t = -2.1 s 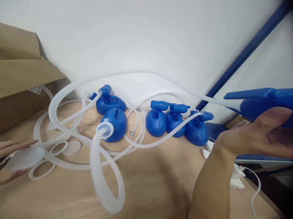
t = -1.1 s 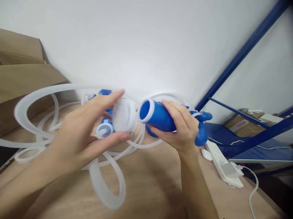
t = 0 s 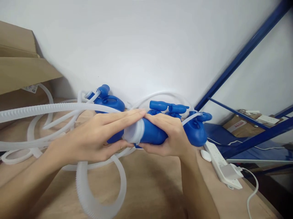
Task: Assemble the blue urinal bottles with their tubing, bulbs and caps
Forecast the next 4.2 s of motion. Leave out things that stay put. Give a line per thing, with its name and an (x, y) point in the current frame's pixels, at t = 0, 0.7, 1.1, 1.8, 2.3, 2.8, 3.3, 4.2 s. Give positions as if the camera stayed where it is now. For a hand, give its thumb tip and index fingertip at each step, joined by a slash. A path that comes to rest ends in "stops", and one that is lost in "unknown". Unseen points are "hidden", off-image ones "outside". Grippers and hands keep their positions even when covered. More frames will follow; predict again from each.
blue funnel cup with hook handle: (152, 131) (142, 137) (142, 147) (148, 144) (157, 138) (147, 123) (146, 143) (144, 141)
translucent lid with strap: (134, 131) (130, 121) (131, 126) hidden hidden (106, 144) (132, 145) (137, 135)
white corrugated hose: (23, 112) (8, 118) (14, 127) (27, 142) (25, 125) (6, 130) (9, 141) (23, 140)
left hand: (130, 139)/(152, 112) (133, 137)/(140, 108) (133, 141)/(143, 114) unknown
right hand: (139, 142)/(139, 115) (136, 147)/(127, 126) (137, 171)/(129, 136) (140, 166)/(128, 125) (151, 151)/(153, 124) (138, 133)/(138, 103) (131, 151)/(131, 113) (129, 137)/(130, 122)

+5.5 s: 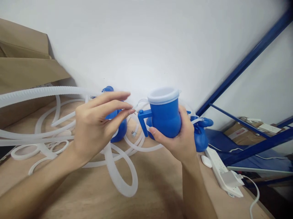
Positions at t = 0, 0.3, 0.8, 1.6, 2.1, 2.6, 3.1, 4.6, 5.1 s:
blue funnel cup with hook handle: (165, 116) (160, 117) (159, 117) (156, 118) (162, 118) (169, 123) (164, 118) (177, 124) (176, 126)
translucent lid with strap: (163, 95) (160, 96) (161, 96) (157, 98) (162, 96) (176, 105) (165, 98) (186, 115) (184, 114)
white corrugated hose: (23, 95) (23, 94) (27, 87) (27, 92) (25, 91) (15, 89) (14, 88) (12, 99) (12, 99)
left hand: (134, 109)/(134, 110) (136, 110)/(137, 113) (130, 105)/(129, 107) (130, 113)/(139, 117) (139, 115)/(141, 115) (137, 124)/(146, 122) (142, 126)/(146, 120) (140, 120)/(139, 129) (141, 121)/(142, 127)
right hand: (148, 126)/(163, 102) (144, 126)/(165, 99) (140, 129)/(162, 100) (140, 131)/(158, 102) (143, 128)/(167, 101) (145, 132)/(179, 108) (153, 129)/(161, 107) (152, 132)/(177, 110) unknown

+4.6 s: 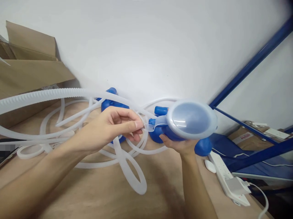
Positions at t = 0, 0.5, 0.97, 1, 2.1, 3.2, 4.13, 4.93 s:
blue funnel cup with hook handle: (181, 128) (180, 129) (180, 130) (178, 130) (169, 126) (168, 126) (153, 125) (104, 96)
translucent lid with strap: (191, 119) (190, 119) (190, 127) (185, 128) (172, 118) (172, 114) (140, 125) (88, 92)
white corrugated hose: (23, 100) (22, 100) (21, 100) (21, 101) (20, 104) (11, 103) (2, 120) outside
left hand: (145, 123)/(143, 132) (145, 124)/(146, 130) (146, 129)/(143, 131) (146, 132)/(143, 132) (144, 123)/(144, 124) (143, 122)/(146, 122) (141, 138)/(158, 109) (102, 98)/(95, 76)

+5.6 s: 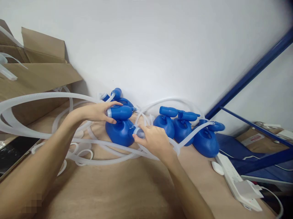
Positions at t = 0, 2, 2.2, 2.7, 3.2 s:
blue funnel cup with hook handle: (121, 113) (99, 83) (114, 93) (125, 101) (117, 103)
translucent lid with strap: (110, 113) (90, 82) (111, 93) (126, 101) (116, 107)
blue urinal bottle with hose: (120, 131) (118, 101) (125, 111) (122, 118) (113, 119)
white corrugated hose: (18, 100) (45, 122) (51, 127) (66, 130) (60, 125)
white corrugated hose: (185, 141) (165, 137) (167, 138) (185, 142) (184, 160)
left hand: (118, 122)/(122, 105) (116, 94)/(114, 99) (125, 106)/(121, 102) (127, 116)/(117, 107) (121, 117)/(107, 111)
right hand: (135, 134)/(140, 130) (161, 139)/(163, 139) (165, 136)/(171, 140) (199, 129)/(201, 134) (200, 137)/(203, 147)

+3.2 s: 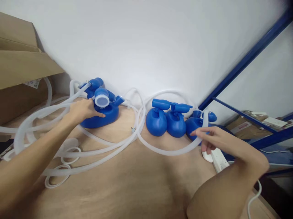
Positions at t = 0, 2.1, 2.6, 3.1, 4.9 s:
white corrugated hose: (25, 125) outside stops
white corrugated hose: (174, 153) outside stops
blue urinal bottle: (156, 122) (156, 149) (152, 158) (150, 161) (144, 179)
narrow blue funnel cup: (161, 104) (163, 122) (157, 127) (154, 129) (150, 132)
white plastic ring: (71, 156) (71, 156) (85, 155) (96, 154) hidden
wide blue funnel cup with lid: (210, 117) (224, 158) stops
right hand: (190, 128)/(193, 139) (158, 125)/(159, 116) (152, 133)/(152, 120) (150, 135)/(149, 122) (144, 139)/(139, 133)

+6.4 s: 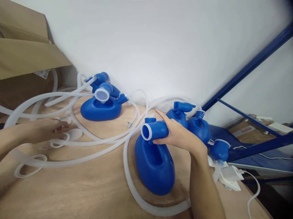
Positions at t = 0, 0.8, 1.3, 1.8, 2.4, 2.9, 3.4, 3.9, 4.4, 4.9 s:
white corrugated hose: (16, 114) (16, 114) (16, 114) (16, 114) (16, 114) (16, 114) (16, 114) (12, 115) (10, 116) (6, 105)
blue urinal bottle: (155, 164) (161, 162) (154, 156) (155, 155) (154, 153) (158, 154) (156, 155) (156, 156) (161, 155) (161, 155)
narrow blue funnel cup: (155, 130) (146, 145) (155, 119) (155, 117) (160, 122) (159, 123) (158, 122) (159, 125) (164, 125) (164, 126)
white plastic ring: (146, 132) (139, 151) (157, 112) (153, 104) (158, 110) (157, 111) (156, 110) (157, 112) (159, 113) (159, 114)
white plastic ring: (60, 140) (129, 121) (131, 129) (133, 129) hidden hidden hidden (131, 140) (142, 146) (143, 146)
left hand: (67, 134)/(65, 128) (131, 115)/(133, 116) (136, 123)/(134, 130) (137, 139)/(141, 127) (136, 148)/(141, 136) (131, 158)/(128, 171) (143, 155)/(147, 152) unknown
right hand: (154, 138)/(153, 109) (152, 155)/(140, 133) (147, 133)/(148, 115) (150, 119)/(151, 115) (160, 126)/(158, 122) (160, 123)/(155, 123) (160, 123)/(155, 125) (160, 125)/(156, 125) (166, 125)/(161, 126) (166, 125)/(161, 126)

